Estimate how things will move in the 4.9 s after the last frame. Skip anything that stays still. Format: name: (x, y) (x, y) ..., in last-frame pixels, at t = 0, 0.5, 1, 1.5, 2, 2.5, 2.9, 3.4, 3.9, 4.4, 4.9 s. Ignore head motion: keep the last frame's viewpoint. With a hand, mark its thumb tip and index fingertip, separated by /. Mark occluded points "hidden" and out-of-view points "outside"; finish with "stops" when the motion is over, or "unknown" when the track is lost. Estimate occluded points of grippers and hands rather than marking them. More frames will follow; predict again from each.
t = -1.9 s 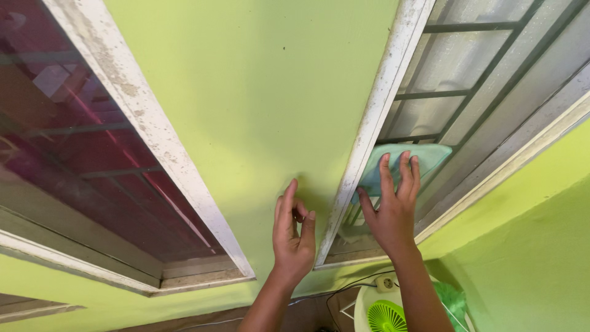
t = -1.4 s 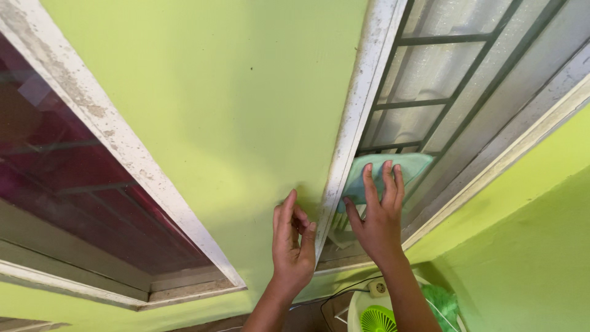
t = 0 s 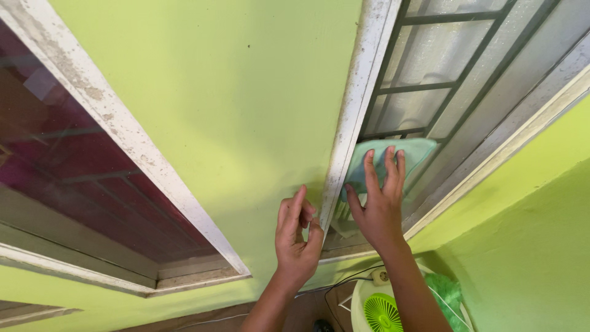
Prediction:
folded mint green cloth: (385, 162) (403, 144) (405, 150) (405, 150) (405, 158) (410, 156) (411, 155) (413, 153) (419, 147) (401, 160) (399, 154)
left hand: (315, 224)/(303, 187) (325, 242)/(336, 215) (330, 227)/(324, 199) (324, 226)/(313, 196) (324, 225)/(299, 191) (331, 223)/(304, 188) (331, 222)/(310, 188) (332, 222)/(305, 187) (341, 228)/(323, 193) (340, 226)/(315, 191) (334, 225)/(315, 192)
right hand: (349, 186)/(368, 151) (357, 153)/(389, 132) (362, 167)/(385, 136) (363, 166)/(384, 136) (362, 169)/(413, 144) (369, 173)/(395, 146) (370, 173)/(393, 147) (374, 173)/(385, 148) (386, 156)/(417, 129) (369, 172)/(383, 148) (367, 171)/(373, 147)

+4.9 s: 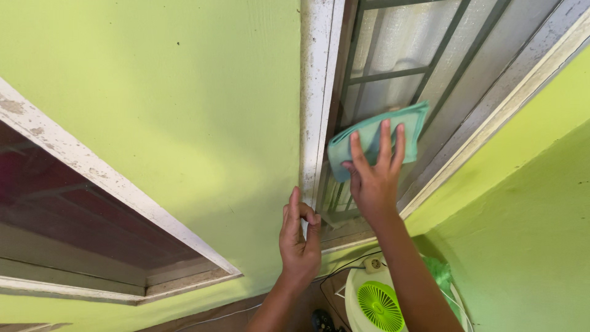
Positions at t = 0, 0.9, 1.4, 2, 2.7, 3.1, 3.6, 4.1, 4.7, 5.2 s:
folded mint green cloth: (378, 141) (368, 155) (393, 133) (392, 142) (387, 151) (379, 144) (379, 146) (381, 154) (386, 167) (387, 153)
left hand: (318, 219)/(295, 188) (321, 227)/(299, 193) (317, 238)/(308, 199) (321, 242)/(331, 218) (323, 244)/(336, 227) (328, 245)/(344, 229) (326, 246)/(342, 232) (320, 245)/(335, 231) (377, 205)/(370, 164) (380, 187)/(385, 158)
right hand: (348, 161)/(351, 136) (337, 173)/(341, 150) (358, 158)/(375, 124) (355, 163)/(379, 129) (354, 169)/(377, 138) (343, 167)/(357, 134) (339, 168)/(361, 131) (341, 169)/(390, 134) (388, 174)/(408, 149) (390, 171)/(416, 135)

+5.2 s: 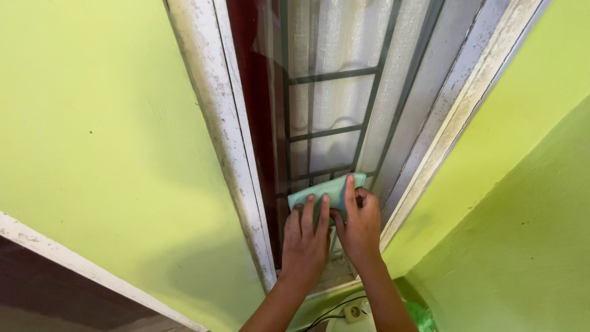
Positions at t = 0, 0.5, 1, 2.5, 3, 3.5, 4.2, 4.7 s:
folded mint green cloth: (327, 195) (317, 188) (319, 213) (374, 152) (350, 231) (318, 168) (316, 214) (319, 212)
left hand: (324, 228)/(322, 200) (319, 224)/(306, 191) (319, 250)/(309, 220) (355, 192)/(372, 161) (335, 260)/(343, 233) (315, 208)/(309, 178) (317, 245)/(305, 220) (320, 244)/(310, 217)
right hand: (336, 211)/(350, 177) (325, 204)/(342, 168) (325, 224)/(330, 198) (376, 169)/(395, 139) (347, 239)/(365, 219) (320, 185)/(336, 155) (320, 228)/(327, 205) (324, 227)/(328, 200)

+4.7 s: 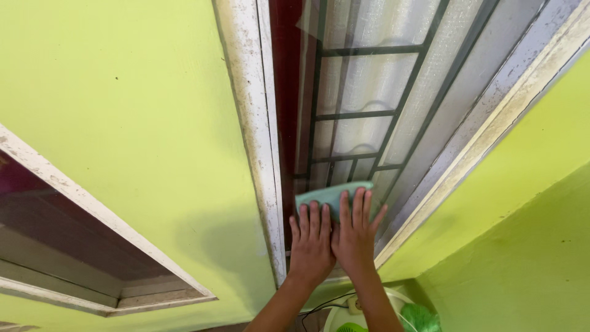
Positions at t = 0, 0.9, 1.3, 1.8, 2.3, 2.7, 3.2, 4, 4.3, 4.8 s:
folded mint green cloth: (334, 203) (340, 139) (335, 143) (335, 147) (319, 126) (331, 120) (335, 111) (337, 80) (388, 75) (351, 64)
left hand: (330, 236)/(323, 207) (254, 192)/(249, 197) (243, 197)/(240, 202) (239, 204)/(241, 200) (232, 213)/(234, 206) (244, 171)/(248, 158) (253, 169)/(254, 155) (249, 166)/(248, 147) (247, 131)/(247, 108) (251, 120)/(252, 100)
right hand: (336, 219)/(345, 192) (312, 131)/(335, 117) (303, 146)/(327, 126) (304, 152)/(319, 121) (283, 131)/(288, 103) (294, 120)/(300, 89) (298, 109)/(308, 70) (287, 79)/(293, 28) (339, 68)/(396, 10) (315, 56)/outside

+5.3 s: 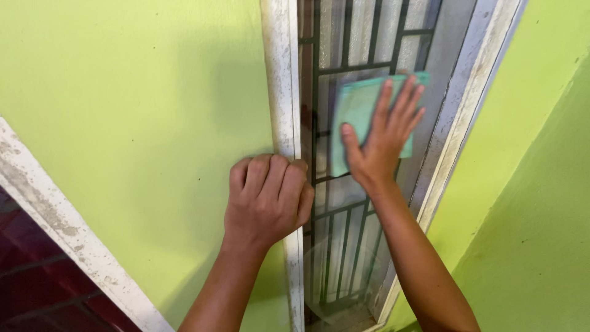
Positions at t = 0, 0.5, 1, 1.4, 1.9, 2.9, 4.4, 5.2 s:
folded mint green cloth: (376, 122) (401, 119) (346, 147) (346, 159) (375, 154) (347, 135) (404, 137) (405, 96)
left hand: (298, 173)/(295, 167) (295, 175)/(295, 172) (298, 177)/(295, 176) (297, 178)/(295, 174) (295, 176)/(295, 172) (296, 179)/(295, 179) (296, 171)/(296, 170) (293, 170)/(294, 174)
right hand: (349, 122)/(394, 81) (380, 115)/(416, 76) (319, 153)/(351, 115) (318, 168)/(347, 129) (356, 149)/(395, 120) (319, 143)/(352, 105) (383, 137)/(420, 104) (385, 97)/(425, 71)

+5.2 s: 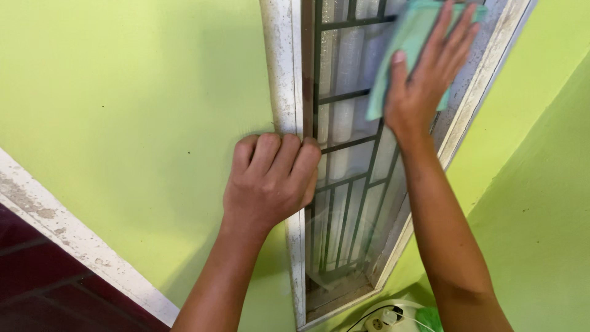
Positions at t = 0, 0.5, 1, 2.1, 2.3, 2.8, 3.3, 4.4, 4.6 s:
folded mint green cloth: (420, 57) (349, 89) (413, 84) (366, 120) (406, 116) (351, 151) (387, 152) (358, 177) (344, 181)
left hand: (301, 147)/(303, 152) (309, 161)/(306, 149) (305, 159)/(305, 151) (305, 160)/(303, 155) (304, 157)/(303, 155) (310, 157)/(305, 154) (311, 158)/(309, 151) (312, 157)/(308, 150) (317, 164)/(314, 155)
right hand: (397, 59)/(444, 25) (308, 98)/(344, 47) (396, 79)/(435, 49) (325, 131)/(333, 96) (372, 123)/(388, 82) (316, 167)/(316, 137) (352, 161)/(397, 120) (320, 193)/(349, 155) (305, 199)/(326, 162)

